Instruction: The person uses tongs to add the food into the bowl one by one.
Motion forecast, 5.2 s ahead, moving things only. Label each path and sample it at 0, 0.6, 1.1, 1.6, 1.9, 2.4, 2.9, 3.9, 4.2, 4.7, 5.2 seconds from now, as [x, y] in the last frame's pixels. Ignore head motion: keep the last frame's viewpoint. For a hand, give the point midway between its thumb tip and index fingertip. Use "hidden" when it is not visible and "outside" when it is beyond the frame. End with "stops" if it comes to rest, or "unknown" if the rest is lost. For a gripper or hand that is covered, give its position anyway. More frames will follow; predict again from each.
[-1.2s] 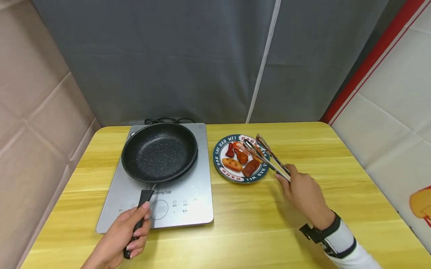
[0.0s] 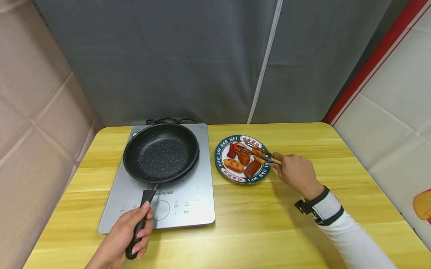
metal tongs: [263, 155] [264, 156] [264, 156] [263, 147] [253, 142] [215, 141] [197, 144] [194, 145] [193, 145] [191, 142] [204, 142]
red and white shrimp: [241, 147] [241, 147] [242, 147] [238, 136] [224, 130] [184, 133] [169, 140] stops
right hand: [274, 164] [273, 164] [275, 164] [275, 156] [264, 150] [227, 149] [205, 149] [203, 152] [202, 151] [200, 150] [212, 147]

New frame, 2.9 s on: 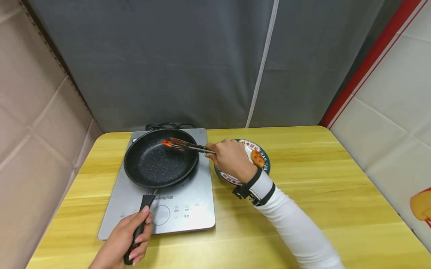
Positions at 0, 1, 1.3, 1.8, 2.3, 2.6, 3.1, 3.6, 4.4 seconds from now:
metal tongs: [197, 148] [193, 149] [193, 149] [191, 146] [203, 146] [228, 144] [254, 158] [258, 172] [257, 172]
right hand: [205, 153] [203, 156] [202, 155] [200, 153] [212, 151] [236, 151] [263, 165] [271, 178] [270, 179]

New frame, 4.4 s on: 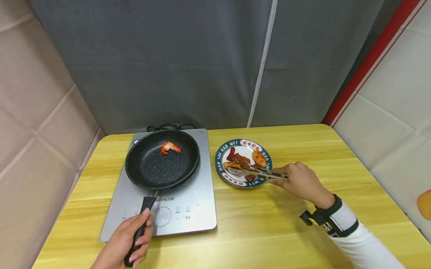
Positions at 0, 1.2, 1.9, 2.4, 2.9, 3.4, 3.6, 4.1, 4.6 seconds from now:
metal tongs: [258, 172] [253, 160] [215, 158] [196, 167] [182, 167] [185, 161] [189, 168] [183, 166] [178, 161]
golden grilled chicken wing: [232, 167] [225, 154] [182, 153] [166, 166] [155, 168] [153, 166] [153, 166] [148, 162] [149, 157]
right hand: [271, 179] [268, 168] [227, 164] [205, 172] [190, 169] [194, 165] [199, 174] [192, 173] [187, 168]

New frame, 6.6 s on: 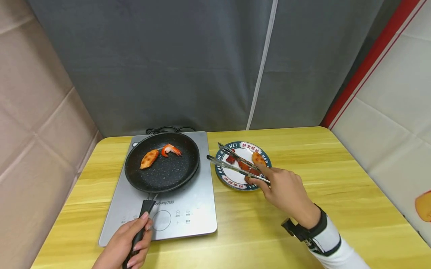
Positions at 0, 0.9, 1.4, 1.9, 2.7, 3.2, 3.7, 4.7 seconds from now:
metal tongs: [241, 164] [264, 173] [262, 171] [264, 170] [244, 158] [213, 163] [191, 173] [179, 170]
orange-red chicken drumstick: [243, 164] [243, 164] [243, 162] [243, 161] [218, 147] [188, 155] [165, 169] [153, 177]
right hand: [254, 174] [275, 182] [275, 184] [277, 182] [256, 168] [228, 173] [200, 181] [191, 179]

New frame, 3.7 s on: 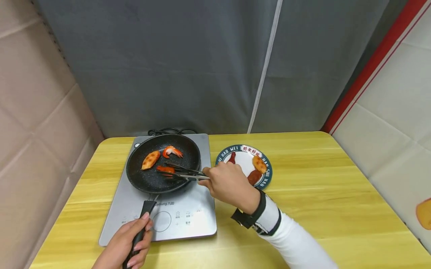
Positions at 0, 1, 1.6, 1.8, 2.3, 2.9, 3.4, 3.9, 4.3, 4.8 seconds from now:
metal tongs: [192, 174] [180, 172] [181, 177] [179, 177] [197, 167] [240, 159] [250, 167] [248, 168] [250, 167] [257, 165]
orange-red chicken drumstick: [166, 170] [154, 177] [148, 177] stops
right hand: [201, 182] [191, 180] [195, 186] [195, 187] [211, 175] [251, 171] [261, 178] [259, 179] [262, 176] [269, 176]

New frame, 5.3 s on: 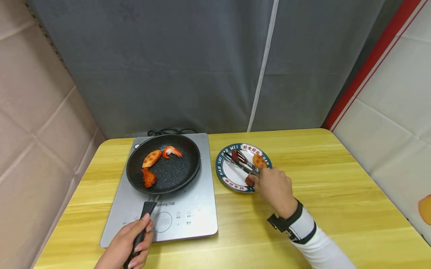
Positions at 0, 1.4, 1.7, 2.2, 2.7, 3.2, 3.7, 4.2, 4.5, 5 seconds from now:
metal tongs: [247, 166] [247, 157] [230, 156] [195, 168] [189, 167] [190, 165] [187, 169] [191, 166] [225, 155] [278, 163]
small dark red meat piece: [235, 155] [221, 142] [200, 142] [166, 161] [162, 167] [163, 164] [162, 167] stops
right hand: [257, 181] [257, 165] [241, 166] [207, 177] [199, 176] [202, 175] [200, 179] [205, 176] [236, 166] [290, 169]

